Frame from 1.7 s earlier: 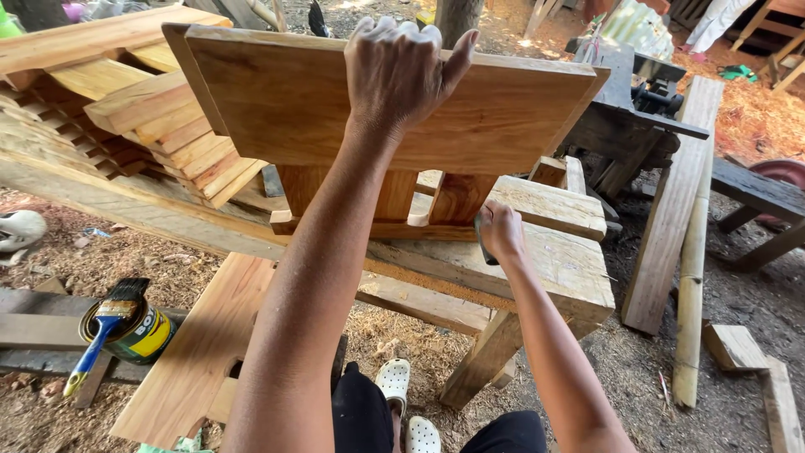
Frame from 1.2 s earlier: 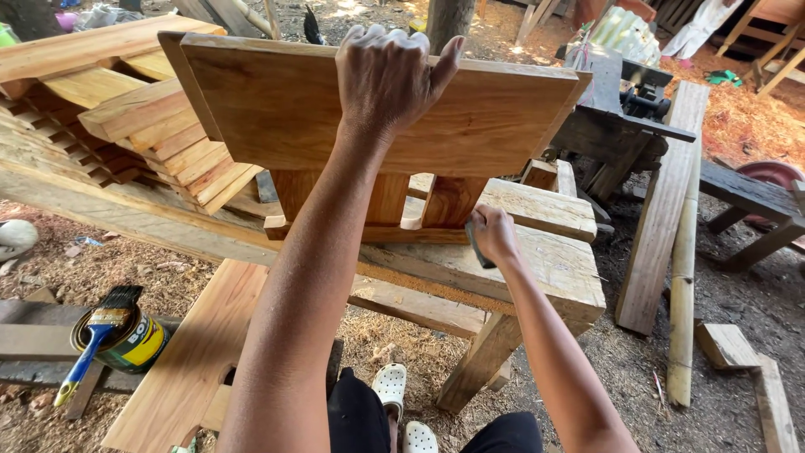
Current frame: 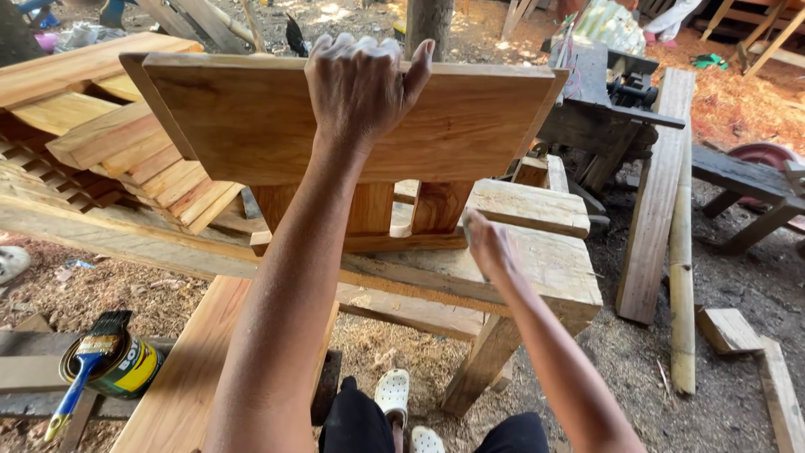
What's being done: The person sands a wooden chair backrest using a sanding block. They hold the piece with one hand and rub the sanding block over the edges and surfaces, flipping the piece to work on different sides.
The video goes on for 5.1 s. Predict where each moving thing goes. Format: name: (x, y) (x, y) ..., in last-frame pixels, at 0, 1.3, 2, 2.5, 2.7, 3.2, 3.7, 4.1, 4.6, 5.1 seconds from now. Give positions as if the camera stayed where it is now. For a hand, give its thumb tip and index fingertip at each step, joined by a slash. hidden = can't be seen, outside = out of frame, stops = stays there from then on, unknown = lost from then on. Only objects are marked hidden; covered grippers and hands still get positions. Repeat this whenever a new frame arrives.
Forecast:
varnished wooden chair backrest: (358, 154) (355, 153) (362, 157) (365, 164) (366, 166) (368, 172) (356, 174) (357, 170) (358, 166) (354, 162)
dark gray sandpaper pad: (469, 234) (462, 258) (481, 231) (477, 240) (490, 235) (480, 240) (461, 245) (454, 240) (448, 248) (455, 228)
left hand: (424, 43)/(380, 87) (419, 46)/(378, 87) (373, 68)/(347, 85) unknown
right hand: (469, 220)/(470, 217) (461, 241)/(459, 221) (475, 256)/(476, 218) (492, 274)/(480, 227) (489, 274)/(489, 222) (455, 252)/(481, 208) (447, 265)/(463, 228) (445, 258)/(466, 219) (440, 263)/(463, 218) (448, 249)/(459, 204)

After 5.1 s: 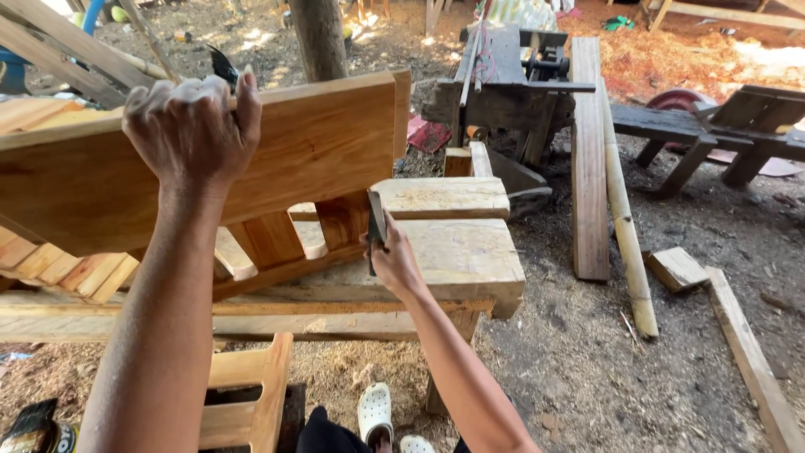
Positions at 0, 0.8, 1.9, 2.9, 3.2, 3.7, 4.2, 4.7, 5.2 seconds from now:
varnished wooden chair backrest: (231, 189) (229, 189) (231, 188) (257, 187) (257, 193) (257, 192) (240, 193) (229, 180) (223, 179)
dark gray sandpaper pad: (376, 229) (382, 231) (403, 242) (386, 267) (387, 272) (390, 250) (391, 247) (348, 165) (264, 103)
left hand: (234, 78)/(217, 130) (239, 77)/(220, 127) (238, 80)/(222, 127) (216, 94)/(208, 131) (227, 95)/(210, 139) (228, 102)/(209, 142) (211, 108)/(202, 119) (227, 81)/(221, 107) (242, 80)/(225, 116)
right hand: (374, 251)/(376, 205) (374, 237)/(373, 208) (397, 223)/(392, 224) (366, 270)/(390, 233) (377, 277)/(394, 231) (388, 272)/(389, 214) (387, 270)/(385, 218) (354, 170)/(361, 165) (304, 80)/(316, 100)

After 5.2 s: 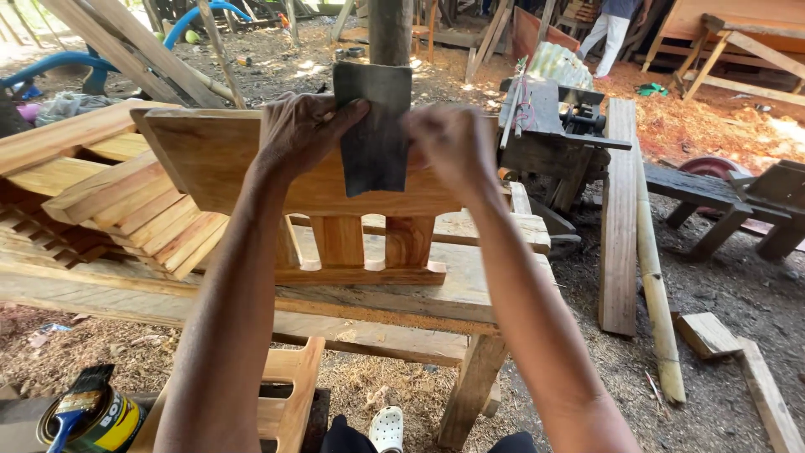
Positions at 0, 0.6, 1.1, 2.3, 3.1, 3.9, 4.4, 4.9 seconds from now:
varnished wooden chair backrest: (327, 186) (330, 185) (307, 190) (313, 189) (318, 187) stops
dark gray sandpaper pad: (374, 128) (324, 250) (379, 263) (387, 267) (391, 269) (379, 261) stops
left hand: (364, 109)/(338, 135) (319, 256)/(332, 267) (388, 271)/(373, 254) (393, 271)/(378, 249) (396, 275)/(378, 255) (378, 261)/(373, 244) (381, 262)/(384, 260) (393, 265)/(376, 244)
right hand: (411, 115)/(415, 132) (391, 130)/(418, 130) (386, 166)/(411, 121) (382, 162)/(414, 115) (381, 154)/(409, 107) stops

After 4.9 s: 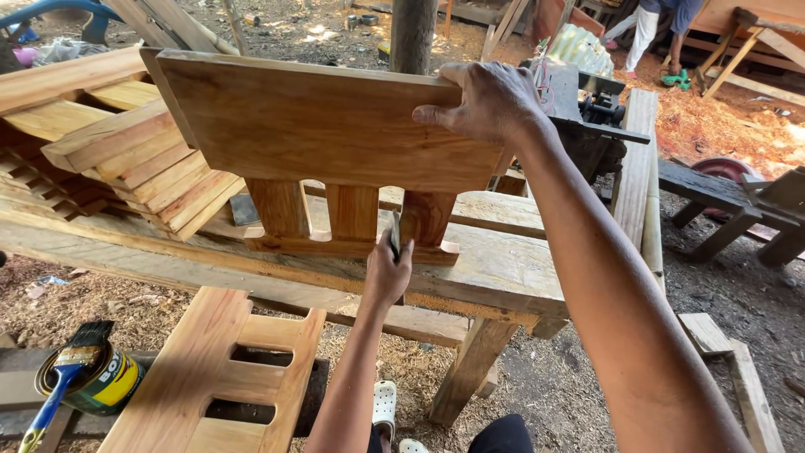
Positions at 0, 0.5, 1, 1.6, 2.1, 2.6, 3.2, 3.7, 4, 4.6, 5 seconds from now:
varnished wooden chair backrest: (345, 152) (343, 155) (346, 161) (314, 214) (313, 218) (307, 228) (303, 225) (308, 228) (309, 227) (321, 213) (333, 172)
dark gray sandpaper pad: (395, 239) (390, 256) (382, 244) (390, 261) (398, 266) (400, 272) (396, 266) (404, 274) (404, 268) (402, 261) (400, 236)
left hand: (411, 240)/(393, 217) (405, 244)/(393, 237) (389, 246)/(386, 237) (397, 269)/(384, 253) (398, 267)/(392, 249) (401, 266)/(397, 250) (397, 263)/(398, 250) (405, 269)/(397, 249) (406, 267)/(400, 253) (401, 254)/(402, 237) (410, 236)/(393, 211)
right hand: (413, 124)/(446, 72) (412, 126)/(444, 74) (418, 138)/(448, 94) (423, 214)/(482, 195) (413, 230)/(470, 194) (406, 238)/(471, 209) (405, 235)/(468, 207) (408, 241)/(473, 216) (406, 244)/(473, 221) (429, 212)/(484, 189) (424, 146)/(475, 144)

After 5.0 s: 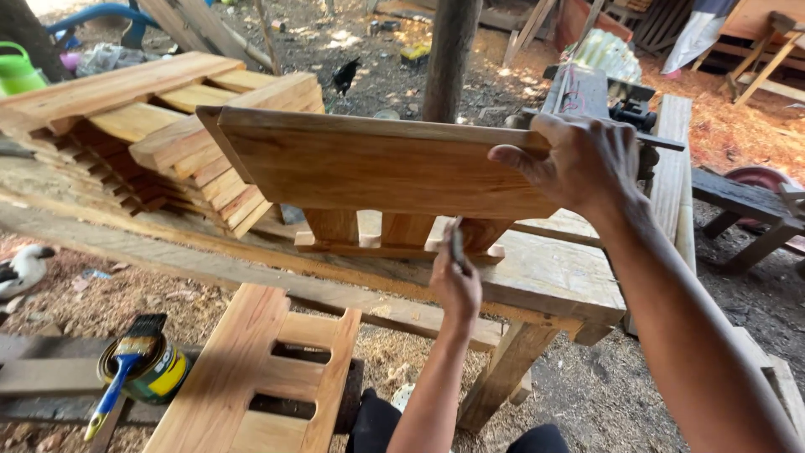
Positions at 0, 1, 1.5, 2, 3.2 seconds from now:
varnished wooden chair backrest: (402, 184) (439, 187) (499, 195) (500, 209) (504, 215)
dark gray sandpaper pad: (455, 247) (385, 282) (449, 272) (468, 260) (477, 267)
left hand: (464, 246)/(451, 222) (386, 278)/(381, 258) (448, 278)/(439, 256) (459, 268)/(454, 243) (475, 271)/(461, 241)
right hand: (496, 162)/(541, 160) (549, 158)/(597, 153) (561, 150)/(601, 151) (561, 195)/(601, 177) (561, 212)/(608, 189)

